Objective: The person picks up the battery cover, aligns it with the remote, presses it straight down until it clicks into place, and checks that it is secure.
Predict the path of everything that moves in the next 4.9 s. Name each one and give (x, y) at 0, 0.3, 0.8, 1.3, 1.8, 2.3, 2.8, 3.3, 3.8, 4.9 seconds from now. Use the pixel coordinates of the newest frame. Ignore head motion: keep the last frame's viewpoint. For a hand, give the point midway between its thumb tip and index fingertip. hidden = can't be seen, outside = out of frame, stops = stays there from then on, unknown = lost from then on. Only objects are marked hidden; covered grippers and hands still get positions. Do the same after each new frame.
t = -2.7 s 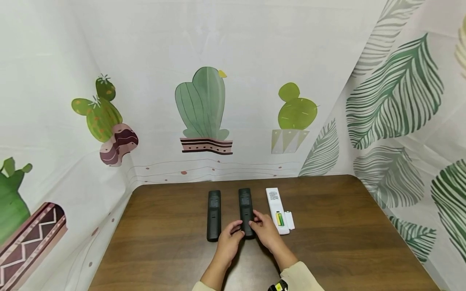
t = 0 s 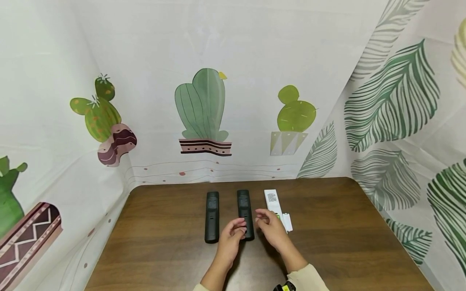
left hand: (246, 225) (250, 225) (255, 227) (260, 229) (263, 230) (266, 231) (270, 232) (273, 232) stops
right hand: (257, 216) (261, 215) (269, 214) (276, 214) (281, 214) (285, 214) (288, 217) stops

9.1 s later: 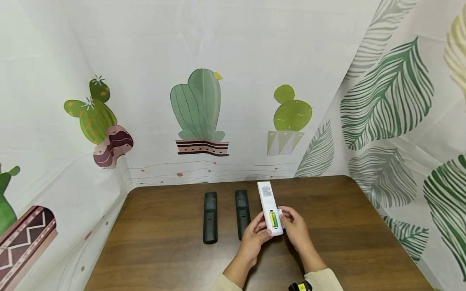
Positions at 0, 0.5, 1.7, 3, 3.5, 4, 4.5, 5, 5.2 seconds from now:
white remote control: (269, 208) (267, 208) (257, 205) stops
white battery cover: (280, 216) (277, 215) (270, 216) (260, 216) stops
left hand: (269, 223) (265, 223) (256, 220) stops
right hand: (282, 213) (279, 213) (273, 211) (263, 210) (261, 211) (261, 213) (262, 214) (262, 214) (264, 211)

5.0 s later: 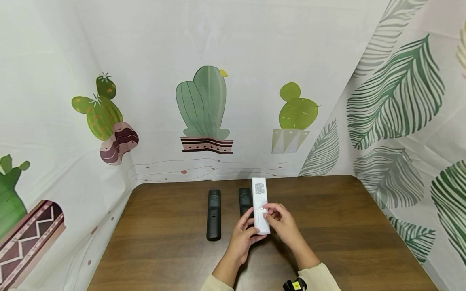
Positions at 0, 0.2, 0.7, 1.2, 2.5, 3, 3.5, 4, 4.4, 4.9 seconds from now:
white remote control: (261, 205) (261, 205) (262, 206) (263, 207) (264, 207) (265, 207) (264, 206) (266, 205) (270, 205) (273, 205)
white battery cover: (262, 217) (262, 217) (263, 218) (264, 219) (265, 220) (265, 220) (264, 219) (267, 218) (271, 218) (273, 218)
left hand: (258, 219) (258, 219) (259, 220) (260, 221) (261, 222) (261, 222) (260, 220) (263, 220) (266, 223) (269, 225)
right hand: (266, 213) (268, 209) (270, 204) (269, 204) (269, 205) (269, 205) (271, 205) (273, 204) (277, 204) (279, 204)

